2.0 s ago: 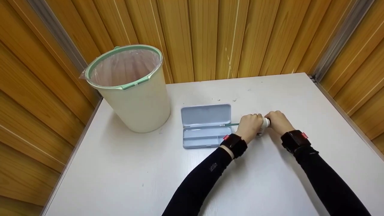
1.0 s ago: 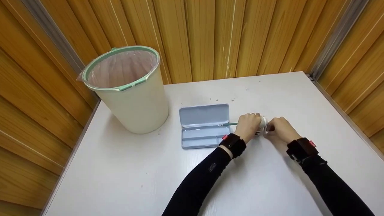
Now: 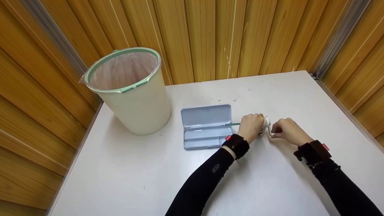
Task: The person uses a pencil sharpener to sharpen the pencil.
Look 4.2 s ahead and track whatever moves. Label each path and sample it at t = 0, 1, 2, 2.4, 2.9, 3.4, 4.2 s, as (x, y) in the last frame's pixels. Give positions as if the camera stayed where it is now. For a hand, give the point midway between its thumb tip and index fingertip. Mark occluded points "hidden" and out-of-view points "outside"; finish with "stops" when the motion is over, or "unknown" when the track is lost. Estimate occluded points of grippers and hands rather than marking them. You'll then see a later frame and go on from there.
white pencil sharpener crank handle: (269, 131) (272, 128) (272, 120) (270, 115) (269, 114) (266, 114) (265, 116)
right hand: (275, 138) (277, 133) (278, 122) (276, 117) (274, 114) (271, 112) (270, 116)

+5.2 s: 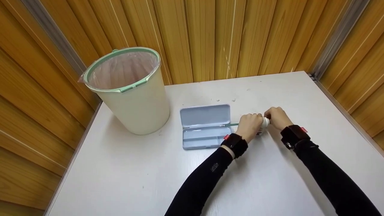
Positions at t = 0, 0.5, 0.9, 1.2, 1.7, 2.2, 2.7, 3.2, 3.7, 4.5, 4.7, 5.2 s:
white pencil sharpener crank handle: (266, 119) (268, 120) (268, 125) (267, 127) (268, 130) (269, 131) (270, 130) (270, 129) (272, 126) (271, 117) (270, 115) (268, 114)
right hand: (271, 123) (269, 127) (270, 135) (270, 137) (273, 138) (275, 138) (275, 137) (274, 136) (277, 131) (276, 119) (275, 116) (273, 113)

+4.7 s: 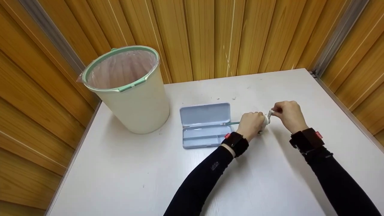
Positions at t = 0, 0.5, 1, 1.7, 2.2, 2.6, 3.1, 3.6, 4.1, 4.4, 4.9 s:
white pencil sharpener crank handle: (270, 113) (268, 112) (265, 114) (268, 119) (269, 121) (268, 125) (269, 128) (270, 129) (271, 127) (271, 127) (272, 122)
right hand: (275, 114) (274, 111) (269, 113) (269, 125) (271, 130) (271, 134) (274, 137) (276, 135) (276, 134) (277, 134) (277, 126)

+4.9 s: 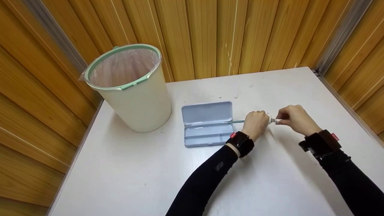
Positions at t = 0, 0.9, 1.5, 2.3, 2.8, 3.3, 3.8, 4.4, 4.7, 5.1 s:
white pencil sharpener crank handle: (274, 121) (273, 114) (272, 112) (271, 111) (271, 111) (270, 110) (269, 110) (267, 112) stops
right hand: (280, 125) (278, 115) (278, 113) (276, 110) (276, 109) (274, 109) (274, 108) (272, 112) (271, 115) (271, 116)

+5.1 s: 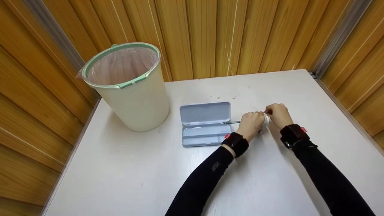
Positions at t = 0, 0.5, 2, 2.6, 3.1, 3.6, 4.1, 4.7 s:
white pencil sharpener crank handle: (266, 115) (268, 118) (270, 120) (269, 123) (268, 126) (269, 129) stops
right hand: (269, 117) (271, 120) (271, 129) (271, 133) (271, 136) (274, 137) (276, 136) (277, 135)

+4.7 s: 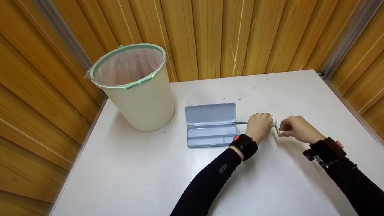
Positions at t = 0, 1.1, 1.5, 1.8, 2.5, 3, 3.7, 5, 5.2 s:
white pencil sharpener crank handle: (278, 130) (279, 119) (278, 117) (277, 116) (275, 113) (274, 113) (273, 116) (275, 120) (276, 121)
right hand: (284, 137) (284, 122) (283, 119) (283, 116) (279, 111) (278, 111) (275, 117) (277, 127) (275, 129)

